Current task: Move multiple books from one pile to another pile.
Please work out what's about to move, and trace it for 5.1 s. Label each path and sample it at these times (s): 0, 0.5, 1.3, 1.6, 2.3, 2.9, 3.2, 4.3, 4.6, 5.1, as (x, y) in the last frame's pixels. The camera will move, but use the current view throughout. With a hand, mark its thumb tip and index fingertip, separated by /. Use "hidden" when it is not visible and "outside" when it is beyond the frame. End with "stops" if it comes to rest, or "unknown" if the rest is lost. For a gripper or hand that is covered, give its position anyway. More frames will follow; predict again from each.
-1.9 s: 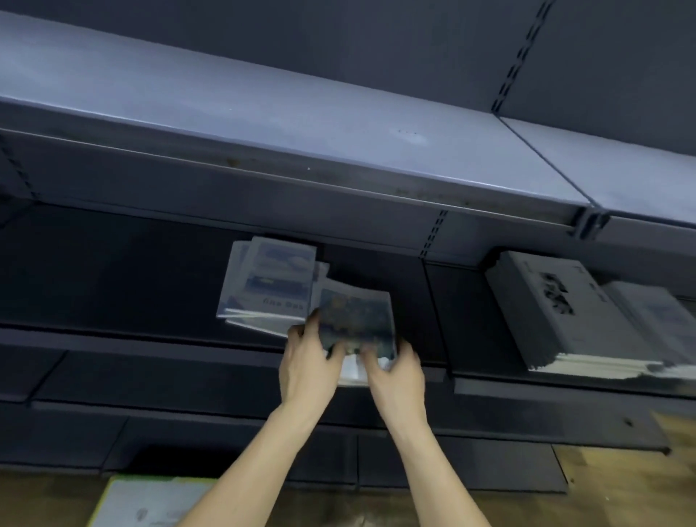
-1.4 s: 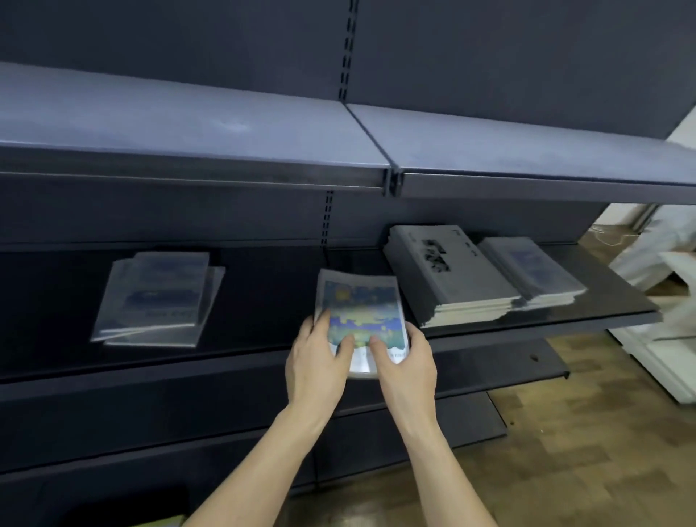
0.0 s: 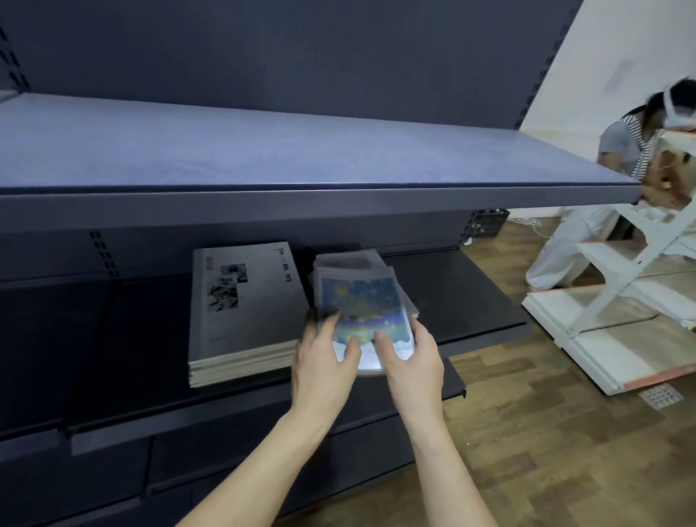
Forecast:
starry-night cover notebook: (364, 316) (364, 282) stops
left hand: (353, 335)/(340, 306) (369, 303)/(347, 279) (371, 291)/(351, 277) (305, 317)/(290, 294) outside outside outside outside outside outside
right hand: (379, 333)/(389, 319) (387, 291)/(393, 283) (391, 286)/(397, 273) (319, 305)/(324, 283) (11, 455)/(56, 392) outside outside outside outside outside

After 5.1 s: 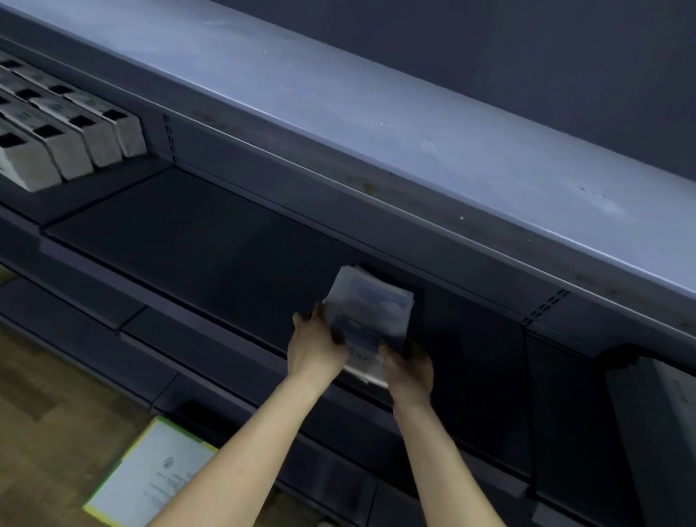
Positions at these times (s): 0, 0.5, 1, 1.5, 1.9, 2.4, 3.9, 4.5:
blue cloud-cover notebooks printed 'fine': (367, 322) (406, 360) (526, 432) outside outside outside outside outside
left hand: (335, 331)/(327, 300) (379, 375)/(378, 358) (501, 461)/(496, 414) outside outside outside outside outside
right hand: (382, 342)/(389, 335) (431, 387)/(437, 375) (569, 485)/(570, 468) outside outside outside outside outside

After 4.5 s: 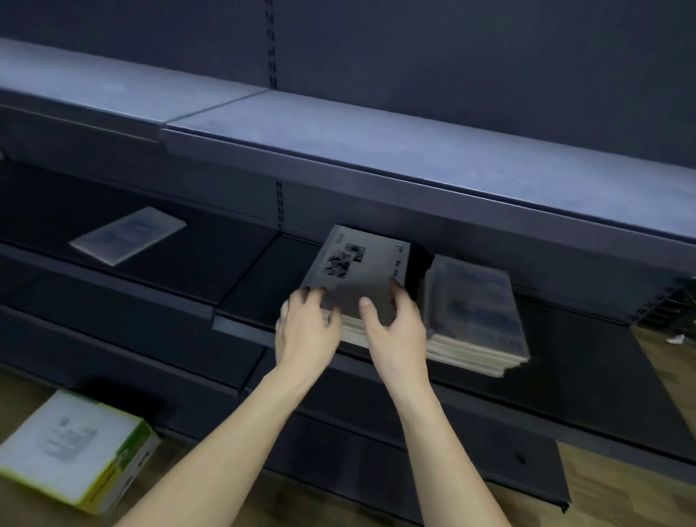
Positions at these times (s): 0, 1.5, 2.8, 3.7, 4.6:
lavender-blue picture-cover notebook: (128, 235) (137, 236) (157, 240) (259, 274) (428, 331)
left hand: (333, 306)/(324, 286) (72, 244)/(75, 229) (95, 225)/(87, 210) (196, 270)/(203, 248) (382, 334)/(386, 309)
right hand: (364, 296)/(389, 273) (90, 245)/(129, 234) (104, 233)/(134, 229) (197, 270)/(222, 265) (407, 350)/(417, 347)

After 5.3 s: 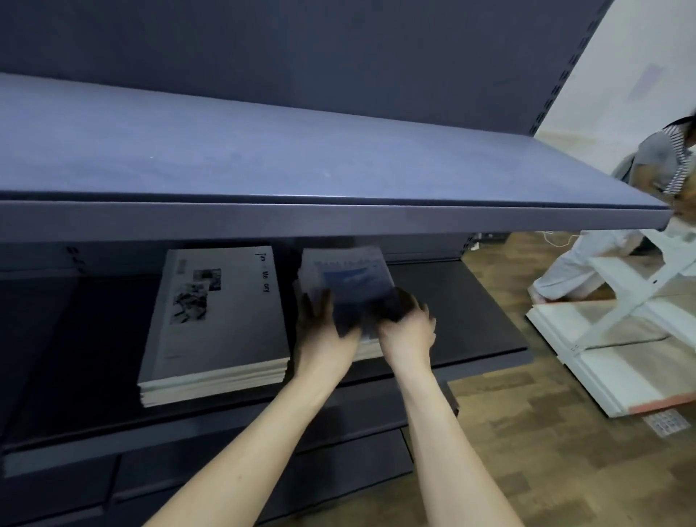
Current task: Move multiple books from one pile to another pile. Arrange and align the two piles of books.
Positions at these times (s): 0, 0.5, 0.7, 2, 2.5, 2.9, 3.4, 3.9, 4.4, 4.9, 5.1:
lavender-blue picture-cover notebook: (350, 287) (368, 289) (372, 289) (374, 290) (360, 285) (358, 289) (358, 284) stops
left hand: (359, 310)/(334, 280) (376, 316)/(345, 289) (384, 319)/(337, 292) (381, 336)/(329, 294) (360, 327)/(323, 299) (353, 326)/(314, 297) (361, 324)/(317, 290) (342, 317)/(315, 293) (354, 316)/(323, 288) (345, 315)/(319, 292) (355, 321)/(314, 294)
right hand: (380, 316)/(387, 297) (387, 309)/(394, 289) (383, 316)/(396, 287) (378, 333)/(404, 287) (385, 317)/(392, 298) (391, 317)/(399, 294) (385, 311)/(395, 288) (400, 312)/(400, 288) (382, 314)/(405, 286) (375, 314)/(397, 287) (378, 315)/(404, 287)

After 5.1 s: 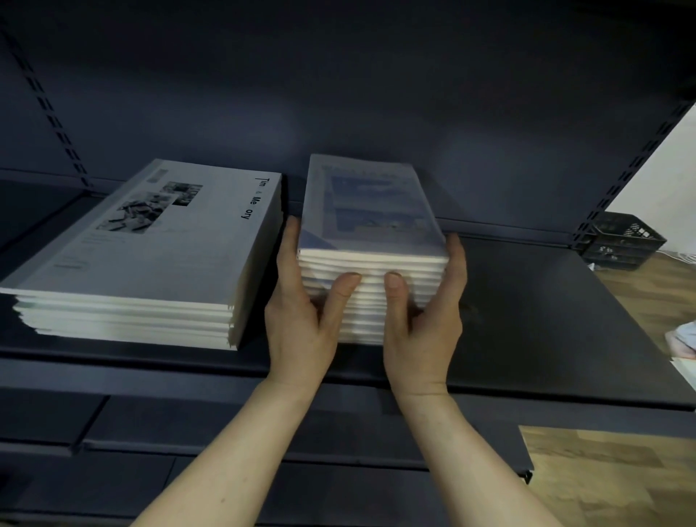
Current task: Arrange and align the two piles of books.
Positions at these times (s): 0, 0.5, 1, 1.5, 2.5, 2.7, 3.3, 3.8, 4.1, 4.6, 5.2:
lavender-blue picture-cover notebook: (370, 205) (370, 204) (368, 204) (368, 202) (381, 186) (381, 185) (373, 183) (376, 183) (376, 183) (374, 182) (380, 183)
stack of small plastic-covered notebooks: (368, 318) (364, 319) (364, 317) (362, 318) (372, 283) (369, 282) (373, 279) (374, 278) (373, 278) (372, 278) (378, 277)
left hand: (353, 273)/(293, 218) (373, 294)/(281, 216) (385, 310)/(295, 237) (369, 347)/(279, 233) (374, 301)/(306, 207) (379, 295)/(319, 216) (379, 276)/(310, 207) (379, 280)/(330, 211) (377, 281)/(334, 221) (379, 275)/(337, 221) (378, 282)/(316, 202)
right hand: (396, 272)/(456, 236) (368, 280)/(454, 234) (362, 293)/(426, 244) (349, 311)/(421, 243) (371, 260)/(449, 221) (376, 256)/(456, 217) (388, 245)/(461, 222) (384, 251)/(449, 222) (367, 263)/(438, 222) (371, 266)/(431, 223) (357, 265)/(440, 220)

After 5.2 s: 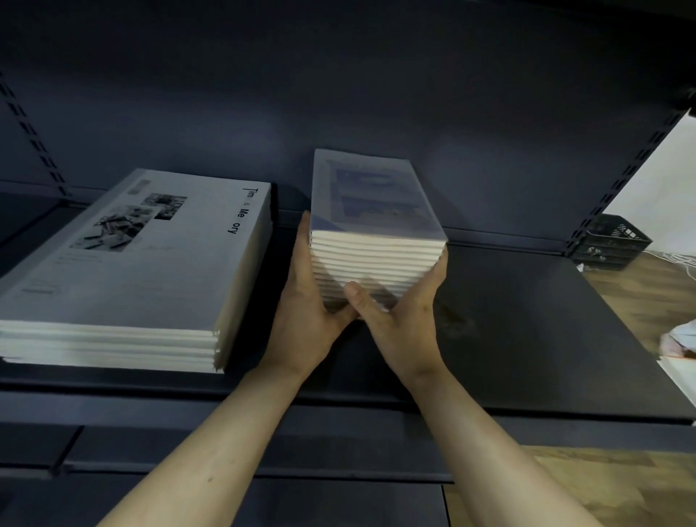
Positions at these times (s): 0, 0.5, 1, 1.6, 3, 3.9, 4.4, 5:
lavender-blue picture-cover notebook: (373, 196) (368, 194) (351, 192) (340, 187) (349, 194) (347, 194) (353, 194) (365, 195)
stack of small plastic-covered notebooks: (372, 294) (365, 293) (345, 287) (320, 281) (356, 290) (349, 290) (360, 288) (369, 290)
left hand: (371, 298)/(306, 216) (368, 279)/(302, 205) (326, 256)/(256, 208) (357, 282)/(286, 207) (343, 269)/(281, 219) (356, 271)/(299, 213) (361, 277)/(304, 213) (367, 296)/(282, 228)
right hand: (349, 282)/(434, 233) (370, 269)/(439, 229) (338, 263)/(367, 207) (316, 228)/(334, 186) (377, 260)/(448, 228) (361, 261)/(432, 219) (358, 264)/(445, 225) (355, 300)/(449, 249)

